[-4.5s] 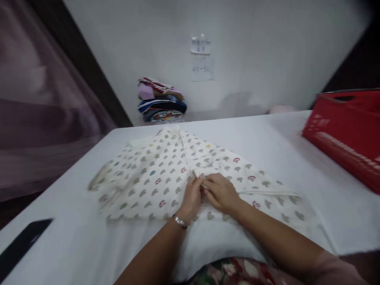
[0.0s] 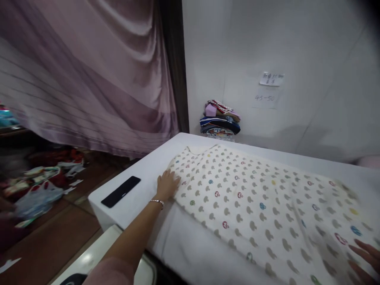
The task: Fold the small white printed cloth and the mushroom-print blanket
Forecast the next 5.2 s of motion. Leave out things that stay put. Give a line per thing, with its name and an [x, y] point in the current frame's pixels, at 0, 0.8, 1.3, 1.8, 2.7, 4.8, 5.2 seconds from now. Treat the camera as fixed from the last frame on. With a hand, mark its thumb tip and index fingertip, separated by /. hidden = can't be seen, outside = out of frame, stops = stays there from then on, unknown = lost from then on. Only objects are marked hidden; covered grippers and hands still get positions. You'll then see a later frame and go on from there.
white mushroom-print blanket: [258, 202] [246, 187] [238, 186] [245, 182] [239, 185] [226, 177] [236, 190]
left hand: [179, 179]/[176, 174] [165, 165]/[166, 166] [163, 180]/[158, 176] [158, 181]/[159, 180] [153, 169]/[154, 164] [195, 193]/[199, 188] [201, 198]/[203, 199]

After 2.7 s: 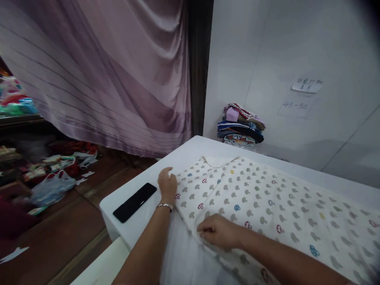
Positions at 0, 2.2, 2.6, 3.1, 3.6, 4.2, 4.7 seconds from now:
white mushroom-print blanket: [282, 214] [268, 204] [287, 227] [291, 236] [300, 242] [327, 258] [334, 260]
left hand: [171, 177]/[173, 170] [225, 217]/[229, 211] [236, 229]/[237, 228] [239, 241]/[232, 232] [233, 220]/[235, 220] [239, 242]/[244, 248] [241, 241]/[243, 251]

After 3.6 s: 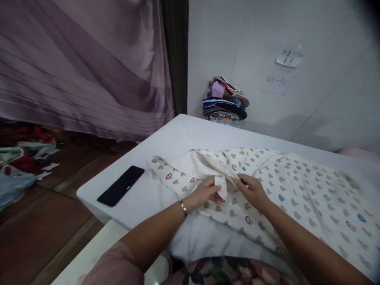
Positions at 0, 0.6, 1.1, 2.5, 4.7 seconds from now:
white mushroom-print blanket: [276, 194] [293, 201] [297, 202] [289, 190] [283, 196]
left hand: [223, 188]/[224, 188] [229, 203]/[233, 207] [230, 202]/[232, 209] [176, 189]/[178, 181] [146, 228]/[156, 214]
right hand: [236, 181]/[233, 184] [232, 200]/[224, 197] [237, 206]/[228, 201] [303, 219]/[296, 208] unknown

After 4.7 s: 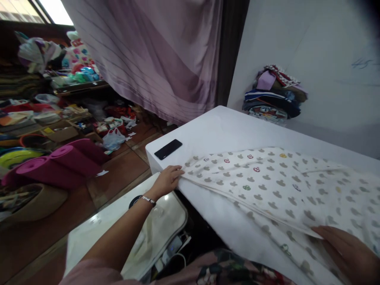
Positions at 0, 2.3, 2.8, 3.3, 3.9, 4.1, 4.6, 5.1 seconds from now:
white mushroom-print blanket: [309, 198] [256, 162] [267, 167] [268, 166] [270, 160] [268, 159] [264, 157] [267, 157]
left hand: [176, 178]/[184, 173] [183, 138]/[182, 140] [184, 138]/[183, 141] [185, 137]/[179, 138] stops

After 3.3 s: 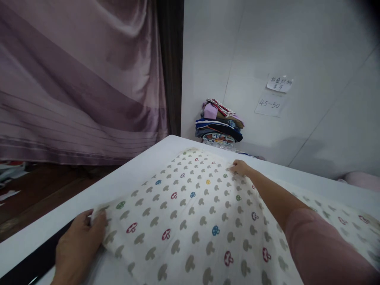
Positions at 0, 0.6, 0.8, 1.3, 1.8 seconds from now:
white mushroom-print blanket: [240, 218] [240, 207] [238, 205] [233, 204] [237, 203]
right hand: [232, 168]/[233, 167] [227, 160]/[229, 162] [219, 159]/[222, 159] [217, 157]/[219, 155] [206, 163]/[208, 159]

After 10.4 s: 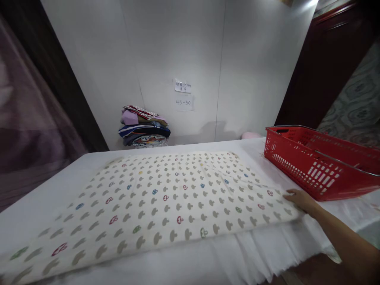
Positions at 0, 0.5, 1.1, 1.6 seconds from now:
white mushroom-print blanket: [169, 194] [175, 190] [182, 184] [181, 185]

